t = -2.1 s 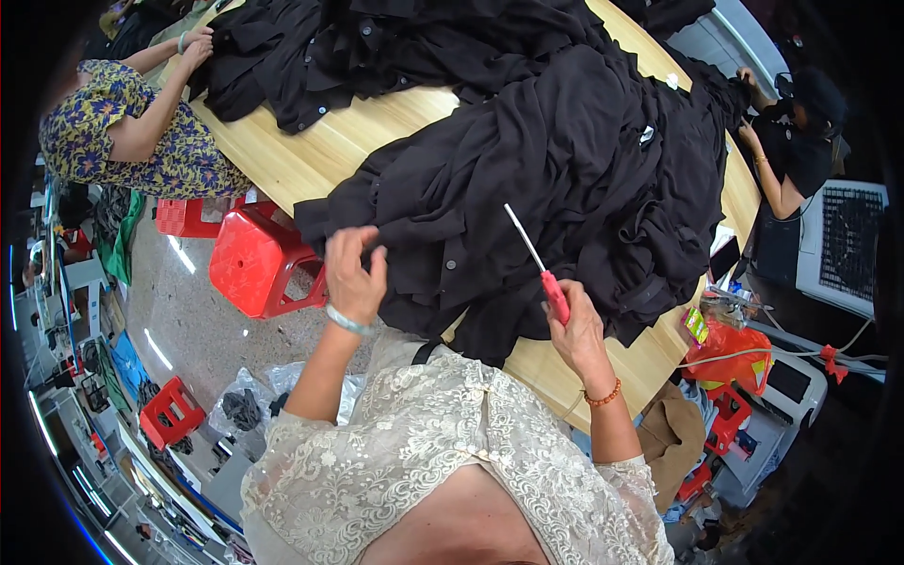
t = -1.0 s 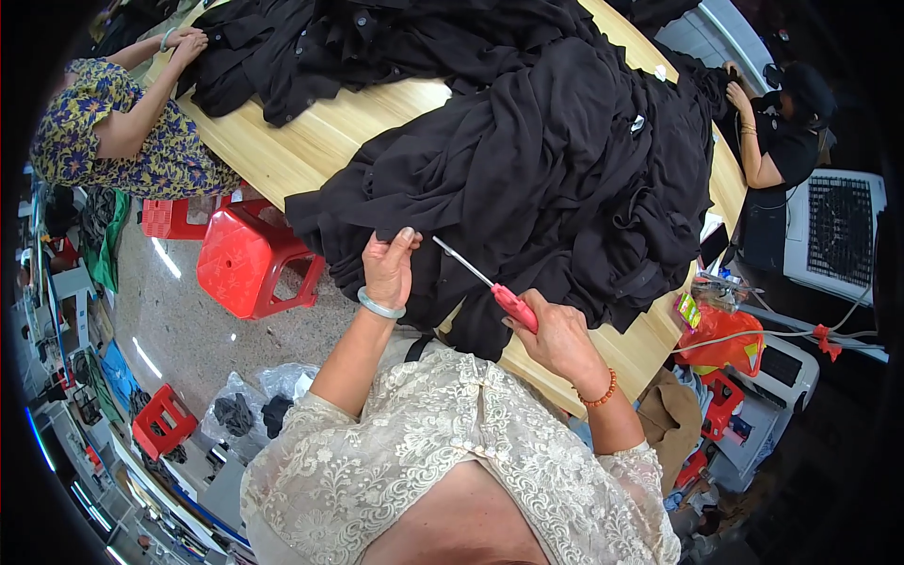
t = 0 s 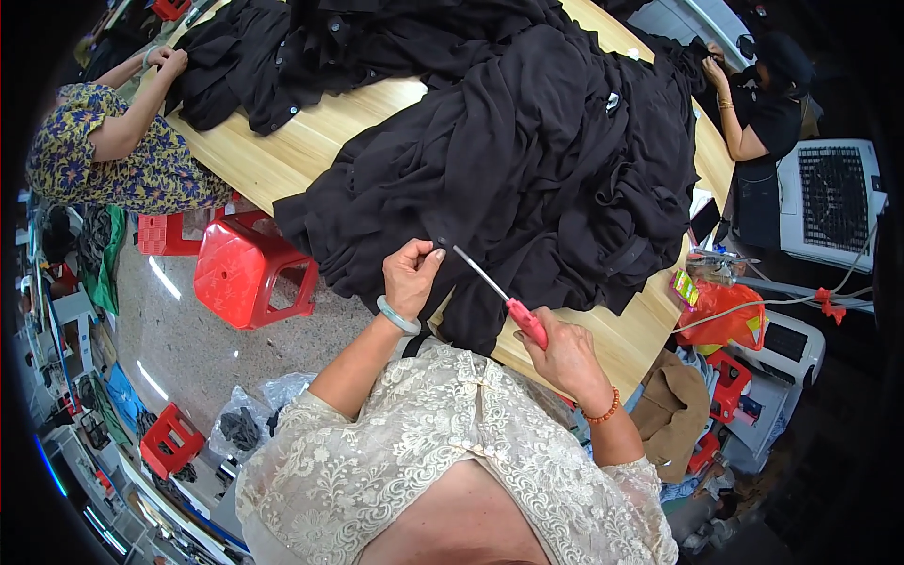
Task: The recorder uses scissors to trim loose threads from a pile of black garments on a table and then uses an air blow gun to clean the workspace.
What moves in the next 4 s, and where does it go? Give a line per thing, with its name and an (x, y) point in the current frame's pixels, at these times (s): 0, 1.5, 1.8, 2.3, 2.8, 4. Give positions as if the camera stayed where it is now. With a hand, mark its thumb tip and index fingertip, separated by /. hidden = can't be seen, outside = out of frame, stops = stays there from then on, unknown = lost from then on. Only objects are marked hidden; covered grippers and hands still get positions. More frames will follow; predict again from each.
red air blow gun: (518, 312) hidden hidden (550, 88) (511, 221) (477, 217)
black buttoned garment: (487, 155) (465, 143) outside (411, 7) stops
black buttoned garment: hidden hidden (441, 137) (441, 137) (476, 154) (470, 168)
left hand: (442, 252)/(440, 252) (162, 271)/(181, 285) (184, 30)/(188, 13) (350, 212)/(349, 196) (422, 206)/(411, 199) (477, 313)/(477, 304)
right hand: (523, 336)/(534, 323) (557, 163)/(559, 136) outside (539, 104)/(551, 124) (512, 240)/(526, 246) (491, 259)/(497, 234)

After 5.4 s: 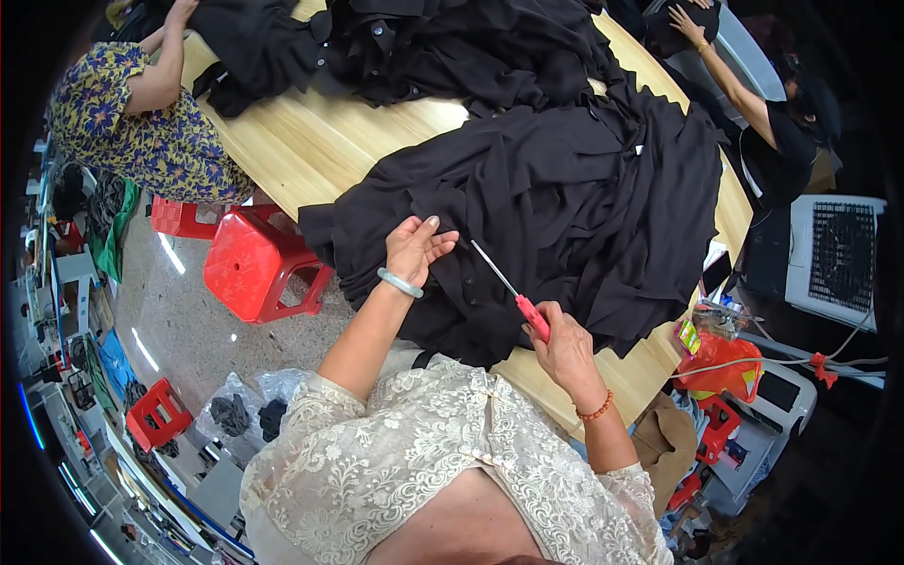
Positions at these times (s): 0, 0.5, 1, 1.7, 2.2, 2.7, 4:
red air blow gun: (527, 308) (511, 298) (559, 316) (567, 332) (550, 241) outside (662, 283)
black buttoned garment: (494, 205) (491, 208) (498, 208) (508, 192) (484, 199) outside (459, 31)
left hand: (435, 216)/(430, 224) (420, 221)/(415, 228) (490, 285)/(488, 287) (416, 193)/(422, 183) (86, 397)/(101, 394) outside (653, 264)/(632, 256)
right hand: (528, 326)/(543, 314) (514, 319)/(530, 308) (552, 331)/(563, 321) (564, 348)/(575, 342) (539, 244)/(554, 233) outside (652, 273)/(644, 287)

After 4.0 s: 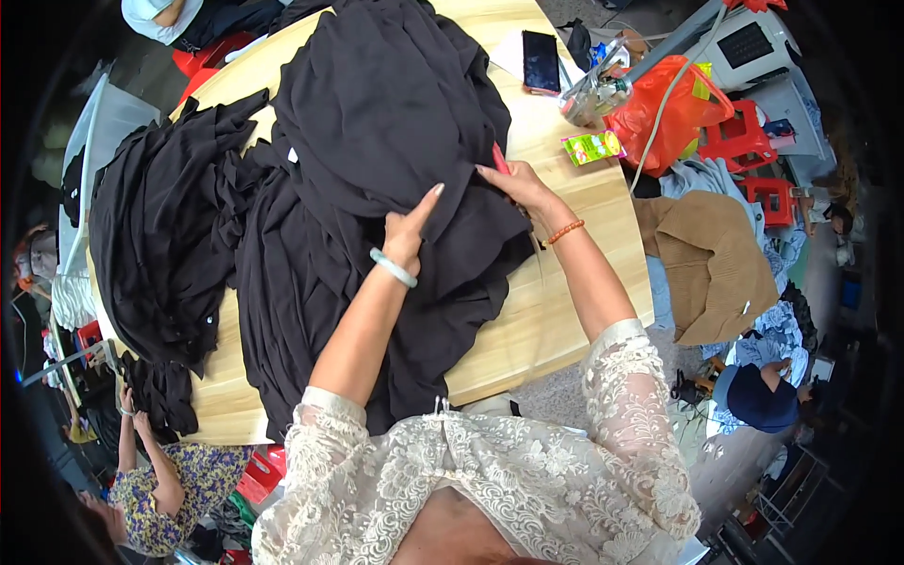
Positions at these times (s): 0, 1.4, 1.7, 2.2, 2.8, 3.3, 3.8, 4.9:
red air blow gun: (499, 158) (417, 289) (414, 288) (414, 335) (413, 423) (430, 401) (417, 402) (395, 408)
stack of black garments: (395, 141) (337, 349) stops
black buttoned garment: (388, 120) (318, 318) (309, 319) (305, 324) (305, 322) (305, 313) (322, 293) (321, 289)
left hand: (439, 188)/(434, 191) (345, 424)/(339, 418) (247, 427)/(245, 425) (289, 395)/(280, 395) (322, 413)/(324, 411) (334, 414)/(335, 426) (322, 390)/(330, 401) (320, 416)/(318, 411)
right hand: (475, 168)/(490, 184) (426, 314)/(423, 300) (422, 308)/(435, 297) (432, 346)/(410, 324) (436, 430)/(418, 417) (452, 405)/(425, 394) (441, 404)/(410, 396) (418, 415)/(394, 403)

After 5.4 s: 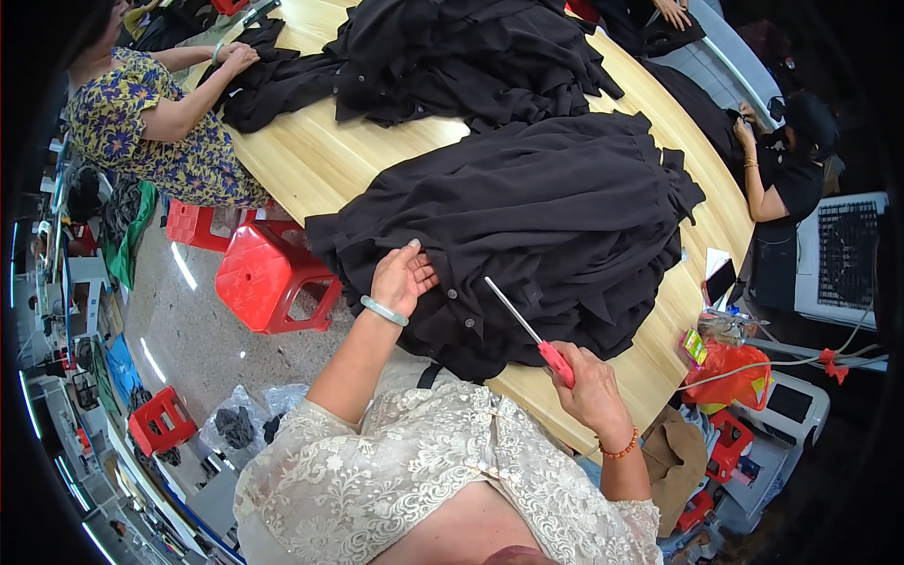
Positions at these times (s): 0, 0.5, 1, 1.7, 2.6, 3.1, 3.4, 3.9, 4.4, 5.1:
red air blow gun: (551, 356) (556, 354) (634, 232) (622, 125) (589, 328) (547, 373) (541, 392) (539, 389) (558, 367) (557, 347)
black buttoned garment: (508, 212) (509, 197) (476, 199) (461, 63) stops
black buttoned garment: hidden hidden hidden (494, 179) (528, 236) (523, 228) (522, 233) (522, 233) (530, 217) (526, 225)
left hand: (413, 236)/(422, 247) (387, 262)/(391, 237) (301, 239)/(299, 197) (408, 219)/(414, 197) (432, 331)/(425, 311) (453, 319)/(447, 314) (451, 320)/(453, 313) (450, 328)/(453, 321) (488, 247)/(466, 252) (480, 259)/(470, 261)
right hand: (554, 372)/(556, 348) (561, 377)/(566, 357) (622, 236)/(624, 210) (608, 139)/(620, 156) (591, 342)/(604, 342) (558, 388)/(557, 369) (548, 411)/(554, 397) (545, 413)/(555, 396) (558, 380)/(565, 364) (561, 365)/(566, 348)

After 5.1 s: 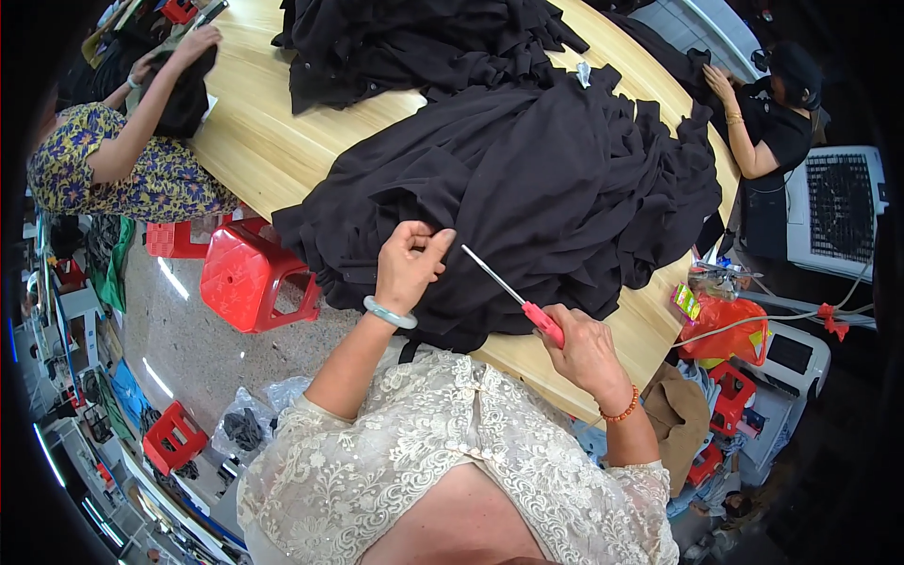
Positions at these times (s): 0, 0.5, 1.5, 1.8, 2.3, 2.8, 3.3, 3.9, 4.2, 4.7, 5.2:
red air blow gun: (537, 316) (529, 315) (610, 124) outside (570, 85) (579, 245) (566, 272) (483, 289) (468, 275) (474, 253) (478, 231)
black buttoned garment: (494, 191) (494, 188) (431, 76) outside (403, 28) stops
black buttoned garment: hidden hidden hidden (430, 171) (430, 171) (432, 211) (429, 205) (432, 202) (427, 200) (444, 194) (442, 184)
left hand: (445, 232)/(436, 236) (425, 225)/(426, 242) (197, 112)/(226, 53) outside (295, 132)/(306, 131) (397, 307)/(397, 245) (312, 229)/(331, 237) (370, 213)/(360, 189) (373, 203)/(353, 175) (385, 202)/(382, 197) (386, 172)/(391, 174)
right hand: (543, 334)/(546, 317) (539, 338)/(544, 323) (612, 139)/(618, 133) outside (558, 98)/(569, 98) (580, 258)/(586, 253) (569, 285)/(573, 275) (493, 301)/(493, 284) (478, 286)/(480, 270) (479, 264)/(480, 255) (482, 248)/(490, 238)

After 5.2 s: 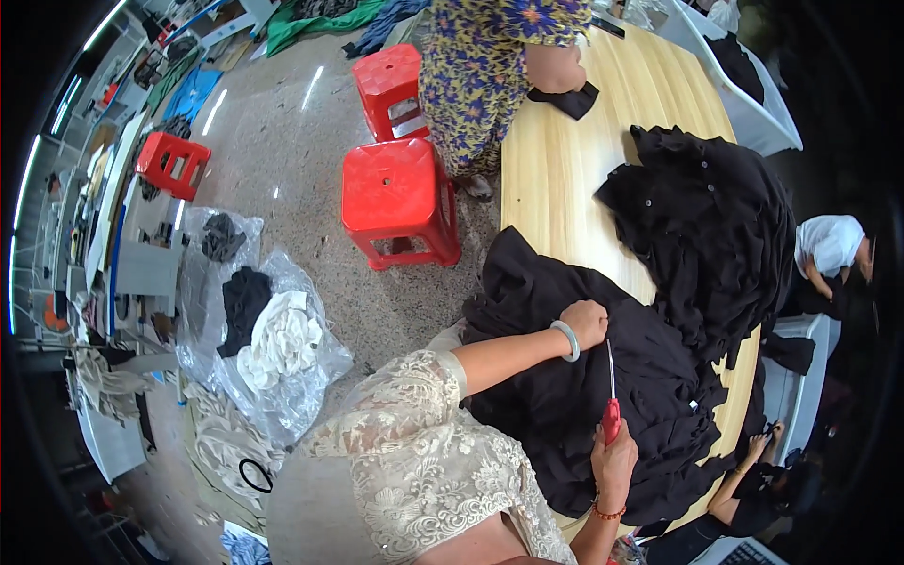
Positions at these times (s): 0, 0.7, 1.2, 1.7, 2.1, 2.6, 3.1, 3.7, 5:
red air blow gun: (612, 417) (622, 389) (422, 306) (308, 309) (294, 262) (344, 298) (385, 342) (386, 336) (385, 333)
black buttoned garment: (600, 353) (580, 348) (588, 346) (588, 346) (588, 346) (588, 346) hidden hidden hidden
red tote bag: hidden (506, 349) (506, 349) (506, 349) (506, 349) (506, 349) (537, 355) (487, 344) (508, 368)
left hand: (603, 319)/(601, 322) (569, 359)/(576, 329) (379, 326)/(389, 320) (341, 367)/(358, 363) (319, 302)/(327, 305) (360, 340)/(363, 343) (402, 377)/(405, 380) (405, 369)/(409, 373) (410, 366)/(413, 368)
right hand: (603, 427)/(611, 426) (607, 397)/(616, 396) (412, 315)/(424, 307) (312, 310)/(317, 287) (339, 321)/(357, 314) (417, 392)/(426, 393) (521, 366)/(532, 367) (476, 350)/(474, 349) (514, 359)/(514, 359)

